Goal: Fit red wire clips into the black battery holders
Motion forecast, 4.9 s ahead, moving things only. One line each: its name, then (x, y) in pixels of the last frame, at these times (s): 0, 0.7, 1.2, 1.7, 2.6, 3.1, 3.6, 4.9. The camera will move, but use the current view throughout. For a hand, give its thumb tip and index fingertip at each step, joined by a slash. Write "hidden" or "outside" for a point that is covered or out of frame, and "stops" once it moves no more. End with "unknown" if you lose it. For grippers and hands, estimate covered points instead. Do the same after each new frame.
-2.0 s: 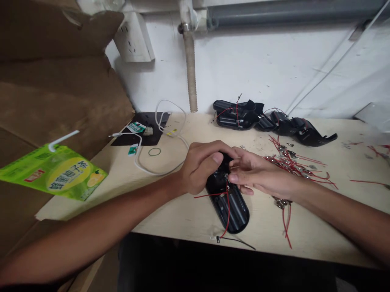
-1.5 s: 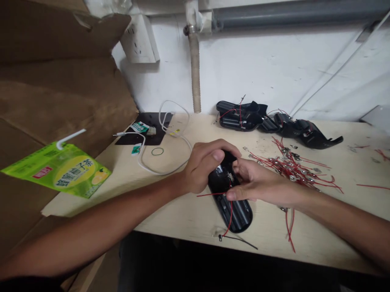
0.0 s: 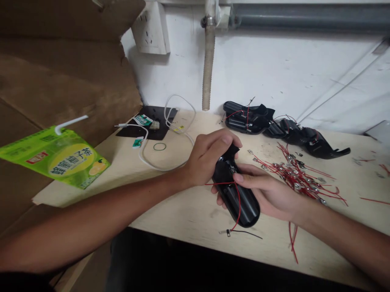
black battery holder: (236, 187) (235, 191) (235, 191) (237, 190) (234, 191) (235, 191) (238, 193) (241, 172)
red wire with metal clip: (225, 183) (221, 188) (219, 190) (221, 188) (217, 188) (218, 190) (217, 196) (221, 177)
left hand: (235, 136)/(242, 150) (238, 139)/(243, 152) (238, 139)/(244, 153) (237, 136)/(243, 150) (235, 139)/(243, 151) (236, 141)/(243, 151) (241, 148)/(248, 155) (227, 132)/(239, 133)
right hand: (232, 180)/(223, 178) (230, 185)/(226, 180) (228, 186)/(226, 183) (231, 182)/(224, 179) (226, 190)/(221, 178) (229, 186)/(222, 177) (222, 189)/(225, 181) (243, 153)/(225, 183)

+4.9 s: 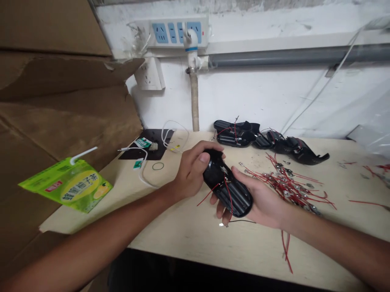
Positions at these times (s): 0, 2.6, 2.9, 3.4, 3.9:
black battery holder: (235, 135) hidden (236, 134) (226, 169) (232, 174)
left hand: (209, 153)/(223, 152) (210, 158)/(211, 165) (209, 148)/(211, 150) (225, 161)/(227, 152) (231, 184)/(241, 172)

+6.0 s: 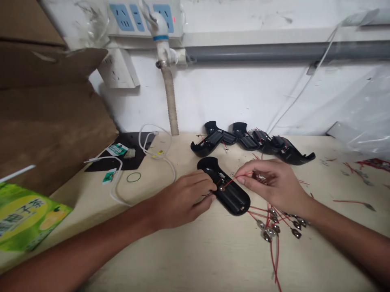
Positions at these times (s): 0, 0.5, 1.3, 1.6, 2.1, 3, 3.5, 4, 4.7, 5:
black battery holder: (226, 188) (223, 190) (225, 204) (228, 201) (228, 202) (227, 204) stops
red wire with metal clip: (230, 181) (227, 181) (227, 192) (230, 180) (227, 186) (229, 186) (231, 188) (230, 187) (224, 194) (224, 193)
left hand: (213, 195)/(219, 195) (214, 194)/(218, 192) (214, 196)/(218, 201) (206, 193)/(216, 201) (211, 196)/(217, 205) (213, 200)/(217, 206) (213, 201)/(217, 207) (213, 201)/(215, 210) stops
right hand: (239, 175)/(238, 181) (238, 178)/(237, 184) (221, 193)/(220, 196) (223, 187)/(224, 190) (223, 190)/(222, 195) (222, 191)/(224, 196) (224, 191)/(225, 197) (224, 191)/(225, 196) (223, 199)/(227, 201) (221, 198)/(226, 201)

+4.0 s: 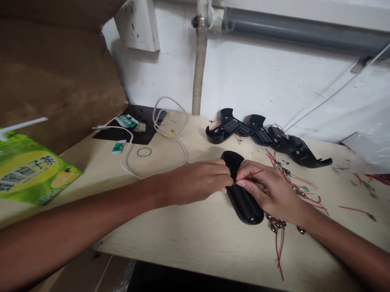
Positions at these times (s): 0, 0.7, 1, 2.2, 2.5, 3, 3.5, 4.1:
black battery holder: (243, 195) (242, 195) (242, 194) (243, 195) (243, 196) (245, 194) (243, 191) (247, 186)
red wire with metal clip: (247, 176) (239, 182) (240, 181) (246, 182) (244, 182) (245, 175) (236, 167) (235, 167)
right hand: (240, 179)/(240, 184) (238, 186)/(241, 189) (236, 185)/(240, 188) (238, 184)/(243, 191) (236, 183)/(242, 189) (241, 182)/(244, 184) (234, 177)/(241, 174) (235, 177)/(235, 167)

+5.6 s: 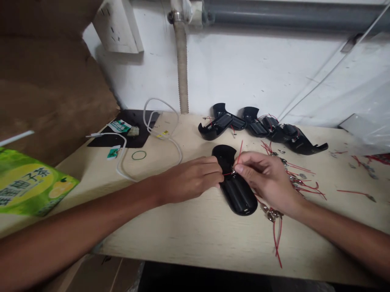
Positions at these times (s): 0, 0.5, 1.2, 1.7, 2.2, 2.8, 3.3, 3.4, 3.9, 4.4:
black battery holder: (235, 185) (235, 184) (237, 184) (237, 185) (236, 186) (235, 186) (239, 181) (238, 179) (239, 176) (238, 173)
red wire with metal clip: (238, 158) (233, 163) (233, 163) (232, 165) (228, 168) (227, 175) (226, 170) (225, 169) (228, 169) (234, 165)
left hand: (223, 181)/(220, 187) (223, 180)/(220, 186) (224, 182)/(220, 186) (223, 182)/(219, 187) (221, 182)/(219, 188) (220, 181)/(219, 188) (222, 181)/(227, 183) (222, 180)/(227, 181) (228, 182)/(224, 183) (226, 179)/(223, 180)
right hand: (234, 167)/(237, 173) (230, 171)/(232, 177) (231, 173)/(236, 178) (231, 174)/(234, 179) (229, 176)/(235, 182) (231, 178)/(236, 184) (237, 159)/(239, 164) (234, 165)/(238, 162) (229, 175)/(231, 156) (230, 172)/(231, 148)

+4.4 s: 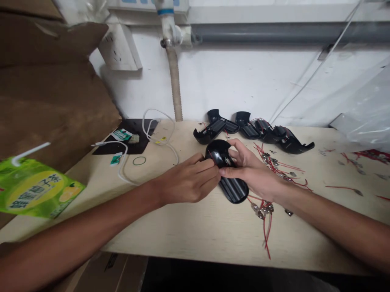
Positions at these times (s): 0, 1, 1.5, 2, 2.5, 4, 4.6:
black battery holder: (227, 174) (243, 160) hidden hidden hidden hidden hidden
black battery holder: (209, 132) (209, 132) (208, 135) (209, 146) (212, 169) (230, 181) (230, 182)
red wire with metal clip: (223, 166) (233, 158) hidden hidden hidden hidden hidden
red wire with metal clip: hidden hidden hidden hidden (238, 162) (231, 164) (227, 169)
left hand: (217, 179)/(215, 180) (198, 150)/(204, 147) (196, 152)/(204, 143) (200, 151)/(192, 153) (189, 163)/(196, 161) (213, 182)/(215, 187) (215, 182)/(214, 187)
right hand: (220, 173)/(221, 151) (237, 164)/(230, 159) unknown

